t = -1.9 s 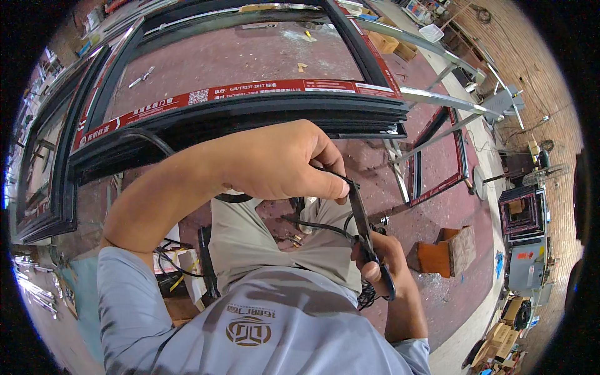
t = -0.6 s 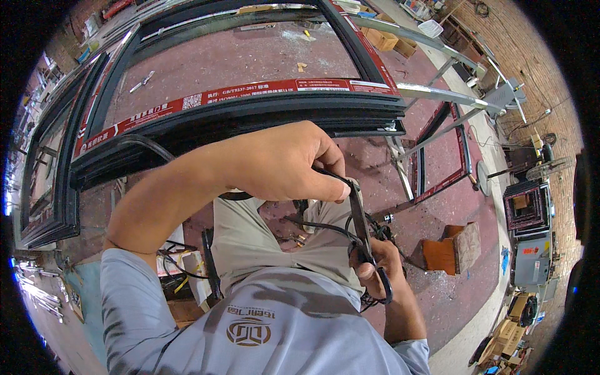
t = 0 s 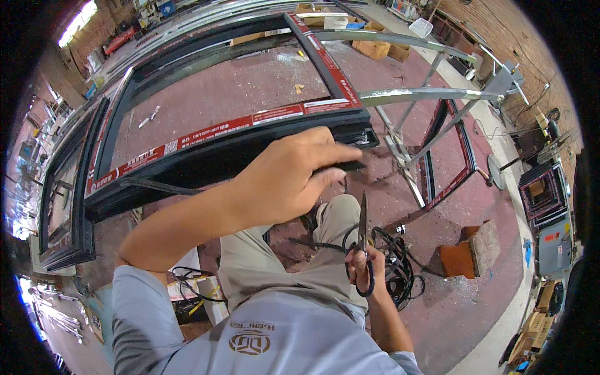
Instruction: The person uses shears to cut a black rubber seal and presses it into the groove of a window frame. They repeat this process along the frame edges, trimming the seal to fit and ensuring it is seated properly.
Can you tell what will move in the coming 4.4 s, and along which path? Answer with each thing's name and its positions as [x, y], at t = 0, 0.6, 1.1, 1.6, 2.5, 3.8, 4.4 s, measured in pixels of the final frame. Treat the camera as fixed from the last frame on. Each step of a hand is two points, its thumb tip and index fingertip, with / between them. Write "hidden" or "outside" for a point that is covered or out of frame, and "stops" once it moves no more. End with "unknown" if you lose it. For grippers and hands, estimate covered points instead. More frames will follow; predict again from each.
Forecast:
black-handled shears: [363, 246] [348, 249] [343, 251] [336, 250] [321, 252] stops
black rubber seal strip: [281, 173] [275, 129] [271, 121] [253, 122] [196, 133] hidden hidden
left hand: [337, 176]/[353, 156] [345, 118]/[334, 107] [352, 113]/[330, 91] [337, 117]/[316, 107] [297, 123]/[271, 115] [232, 140]/[212, 128] [204, 150]/[189, 137]
right hand: [354, 253]/[350, 260] [340, 251]/[340, 263] [333, 251]/[334, 262] [329, 254]/[328, 264] [311, 249]/[313, 263] [309, 250]/[315, 263] [308, 254]/[318, 265]

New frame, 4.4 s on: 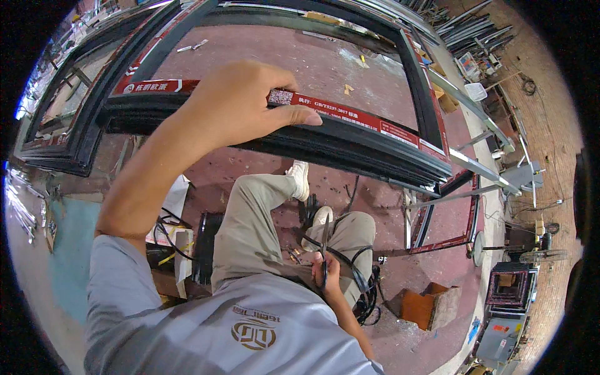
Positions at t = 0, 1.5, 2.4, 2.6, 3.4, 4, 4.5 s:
black-handled shears: [324, 255] [324, 255] [326, 251] [324, 252] [323, 252] [305, 250] [301, 261]
black window frame with red tape: [286, 84] [286, 84] [286, 84] [286, 84] [281, 76] [338, 95] [356, 119]
left hand: [313, 120]/[293, 94] [222, 105]/[212, 82] [162, 74]/[176, 73] [184, 104]/[178, 85] [201, 92]/[179, 86] [239, 50]/[230, 39] [404, 229]/[388, 187]
right hand: [315, 253]/[318, 266] [315, 256]/[316, 260] [326, 254]/[322, 255] [316, 255]/[320, 262] [316, 253]/[318, 261] [294, 248]/[296, 248] [289, 251]/[297, 250]

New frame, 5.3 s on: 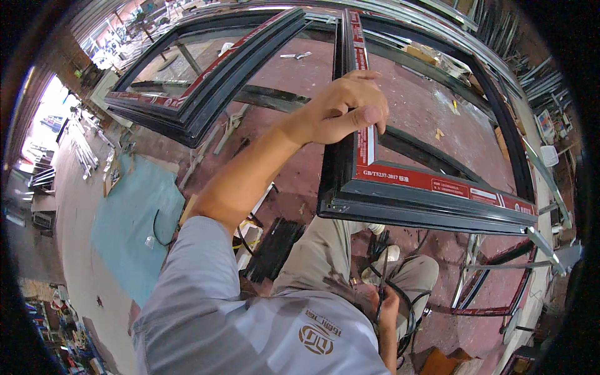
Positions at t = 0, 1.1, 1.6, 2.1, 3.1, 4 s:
black-handled shears: [382, 286] [428, 294] [433, 289] [435, 292] [395, 277] [438, 295]
black window frame with red tape: [427, 131] [406, 133] stops
second black rubber seal strip: [238, 220] [238, 220] [238, 220] [242, 224] [308, 213] [368, 261]
left hand: [376, 114]/[376, 130] [232, 250]/[229, 249] [227, 245]/[225, 245] [241, 233]/[242, 233] [303, 216]/[305, 213] [312, 234]/[312, 222]
right hand: [370, 288]/[377, 292] [422, 291]/[425, 291] [423, 288]/[427, 291] [426, 293]/[430, 295] [387, 277]/[393, 265] [428, 288]/[435, 285]

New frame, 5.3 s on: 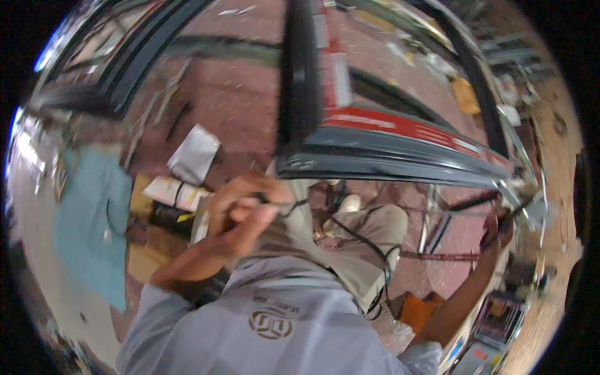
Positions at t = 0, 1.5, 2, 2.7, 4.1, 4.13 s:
black-handled shears: [499, 228] [347, 256] [344, 255] [343, 257] [345, 254] [346, 253]
second black rubber seal strip: [300, 202] [318, 225] [316, 224] [317, 226] [323, 226] [323, 226]
left hand: [260, 205]/[265, 190] [327, 213]/[322, 215] [327, 212]/[321, 215] [326, 214]/[319, 217] [328, 214]/[326, 215] [328, 213]/[327, 214]
right hand: [492, 213]/[497, 215] [335, 266]/[343, 273] [334, 269]/[340, 275] [327, 271]/[338, 276] [335, 264]/[337, 274] [337, 262]/[338, 273]

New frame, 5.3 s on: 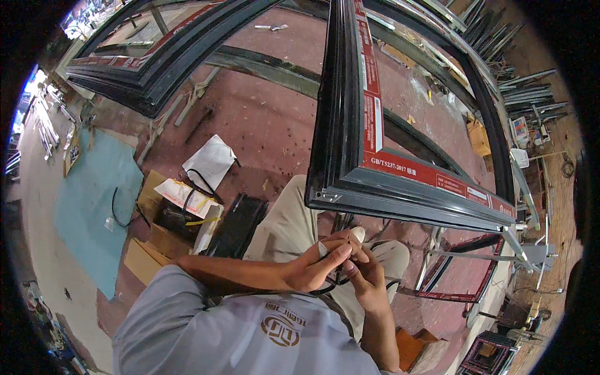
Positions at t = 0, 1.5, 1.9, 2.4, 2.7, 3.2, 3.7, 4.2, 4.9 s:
black-handled shears: [334, 270] [314, 231] [315, 229] [314, 227] [315, 225] [317, 220] [317, 223] [317, 223] [319, 218]
black window frame with red tape: [412, 122] [414, 109] [412, 107] [410, 105] [409, 106] [407, 107] [412, 103] [414, 105] [415, 107]
second black rubber seal strip: [337, 277] [377, 249] [370, 226] [371, 239] [372, 231] [375, 226] [380, 231] [387, 234] [398, 242]
left hand: [346, 247]/[362, 262] [293, 159]/[344, 194] [303, 153]/[353, 179] [311, 157]/[353, 174] [312, 157]/[354, 170] [318, 157]/[359, 166] [317, 157]/[353, 166] [313, 154]/[351, 166] [312, 158]/[343, 163]
right hand: [347, 264]/[347, 247] [389, 184]/[411, 175] [383, 176]/[398, 147] [371, 177]/[391, 146] [370, 178]/[390, 148] [383, 188]/[396, 154] [391, 185]/[400, 149] [405, 190]/[415, 159] [423, 193]/[432, 168]

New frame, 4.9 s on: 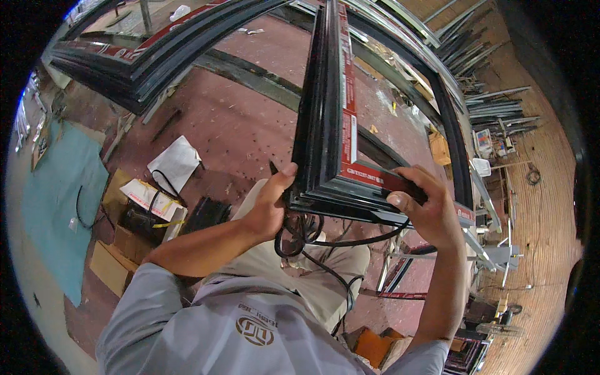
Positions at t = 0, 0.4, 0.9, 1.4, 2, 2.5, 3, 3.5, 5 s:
black-handled shears: [292, 220] [290, 223] [290, 222] [247, 186] [277, 233] [281, 255] [307, 269] [307, 271] [287, 262]
black window frame with red tape: [384, 122] [379, 121] [380, 116] [355, 119] [347, 120] [360, 124] stops
second black rubber seal strip: [366, 241] [370, 241] [376, 245] [377, 187] [413, 219] [430, 244] [428, 240] [426, 239] hidden
left hand: [287, 164]/[315, 170] [286, 162]/[316, 176] [283, 158]/[306, 173] [181, 121]/[241, 134] [248, 188]/[300, 195] [274, 210]/[305, 227] [324, 259]/[327, 261] [331, 266]/[331, 276] [312, 227]/[311, 245]
right hand: [389, 198]/[397, 176] [395, 198]/[402, 177] [400, 199]/[407, 179] [346, 194]/[361, 145] [447, 257]/[451, 242] [457, 262]/[458, 258] [454, 255]/[457, 251] [449, 264]/[457, 260] [361, 171]/[372, 159]

